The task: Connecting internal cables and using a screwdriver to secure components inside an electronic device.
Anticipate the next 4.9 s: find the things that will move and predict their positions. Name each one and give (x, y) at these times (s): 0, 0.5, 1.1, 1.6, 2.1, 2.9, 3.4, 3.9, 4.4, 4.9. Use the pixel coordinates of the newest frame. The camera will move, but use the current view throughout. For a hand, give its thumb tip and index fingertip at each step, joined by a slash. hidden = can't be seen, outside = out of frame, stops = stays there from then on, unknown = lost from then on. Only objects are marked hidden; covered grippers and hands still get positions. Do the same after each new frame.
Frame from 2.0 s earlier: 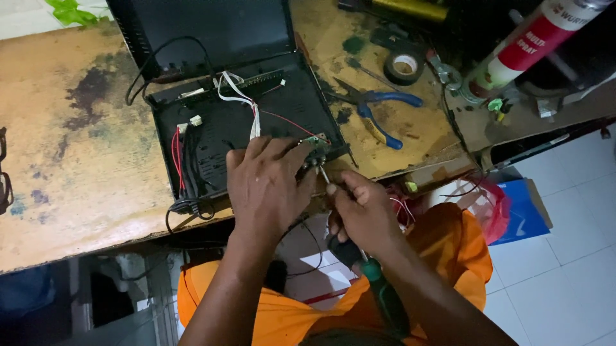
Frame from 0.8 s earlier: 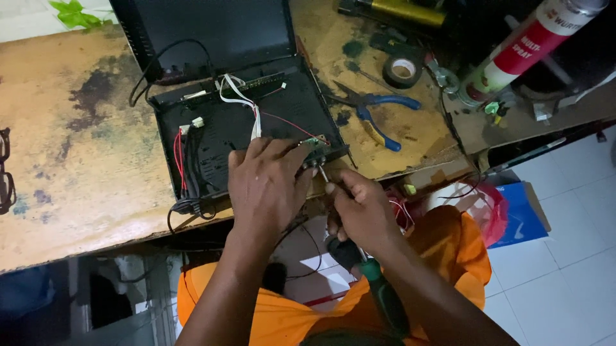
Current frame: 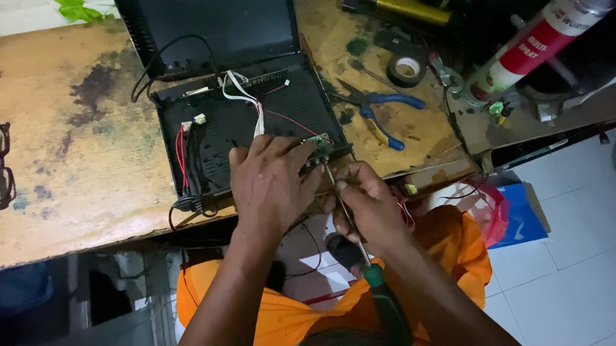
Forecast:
right hand: (342, 183)/(337, 181) (339, 187)/(334, 184) (336, 184)/(328, 181) (335, 185)/(328, 183) (336, 185)/(329, 183) (331, 181)/(327, 180) (329, 185)/(326, 183) (326, 180)/(322, 190) (338, 182)/(330, 187) (332, 178)/(327, 176)

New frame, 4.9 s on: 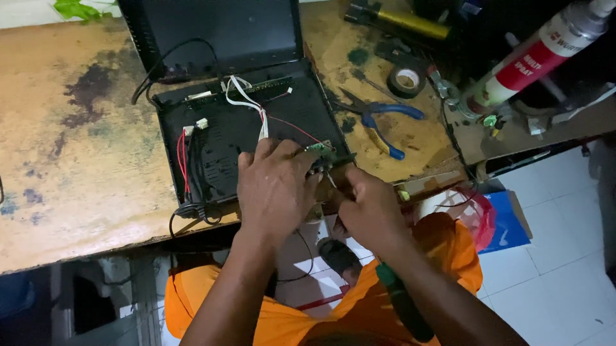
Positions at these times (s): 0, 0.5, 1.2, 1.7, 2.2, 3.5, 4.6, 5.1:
green-handled screwdriver: (377, 261) (378, 256) (373, 258) (372, 257) (374, 254) (364, 257) (358, 258) (365, 257)
left hand: (315, 175)/(314, 164) (315, 172)/(315, 161) (315, 171)/(317, 159) (315, 173)/(316, 160) (317, 168)/(315, 160) (383, 273)/(368, 304) (317, 228)/(328, 220) (312, 178)/(315, 151)
right hand: (335, 186)/(329, 183) (331, 187)/(329, 194) (326, 182)/(326, 187) (323, 182)/(321, 198) (319, 185)/(329, 181) (326, 180)/(328, 183) (372, 303)/(371, 270) (398, 291)/(379, 268)

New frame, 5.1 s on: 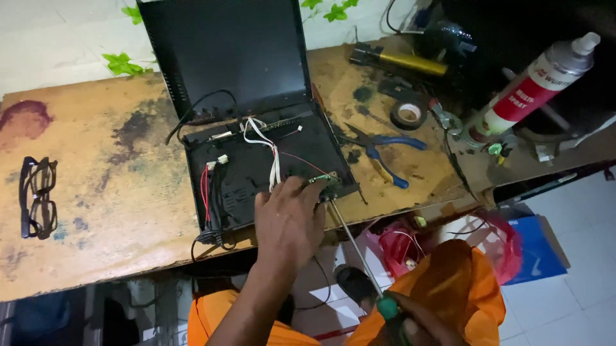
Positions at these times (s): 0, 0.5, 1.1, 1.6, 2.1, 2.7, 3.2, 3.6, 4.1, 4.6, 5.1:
right hand: (408, 319)/(389, 295) (401, 321)/(389, 294) (399, 310)/(383, 290) (384, 307)/(372, 283) (394, 299)/(368, 285) (388, 286)/(361, 279) (374, 277)/(352, 273) (370, 274)/(353, 260) (370, 264)/(350, 256) (362, 261)/(351, 248) (357, 259)/(347, 243)

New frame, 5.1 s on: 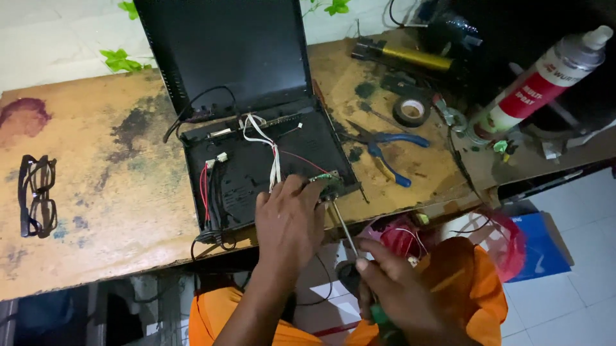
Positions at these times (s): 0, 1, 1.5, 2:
left hand: (319, 204)/(324, 180) (322, 207)/(324, 181) (316, 207)/(323, 180) (326, 216)/(322, 182)
right hand: (359, 260)/(348, 243) (361, 249)/(347, 238) (356, 248)/(340, 236) (356, 242)/(345, 234)

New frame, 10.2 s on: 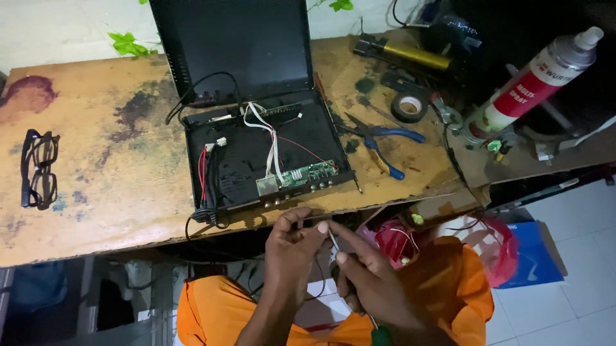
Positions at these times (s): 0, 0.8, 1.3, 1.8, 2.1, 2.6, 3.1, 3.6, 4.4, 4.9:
green-handled screwdriver: (368, 309) (362, 294) (356, 287) (351, 286) (350, 284) (356, 285) (352, 282) (355, 282) (364, 288) (366, 291)
left hand: (323, 225)/(312, 214) (274, 193)/(282, 189) (277, 184)/(283, 188) (286, 195)/(276, 186) (284, 188)/(273, 180) (293, 195)/(282, 185) (293, 194)/(284, 187) (282, 212)/(286, 199) (300, 210)/(310, 200) (303, 211)/(300, 200)
right hand: (338, 253)/(332, 221) (333, 227)/(328, 195) (332, 218)/(327, 187) (330, 220)/(324, 194) (331, 220)/(321, 189) (329, 226)/(320, 188) (333, 226)/(327, 192) (335, 222)/(332, 190) (339, 235)/(334, 203) (343, 242)/(337, 212)

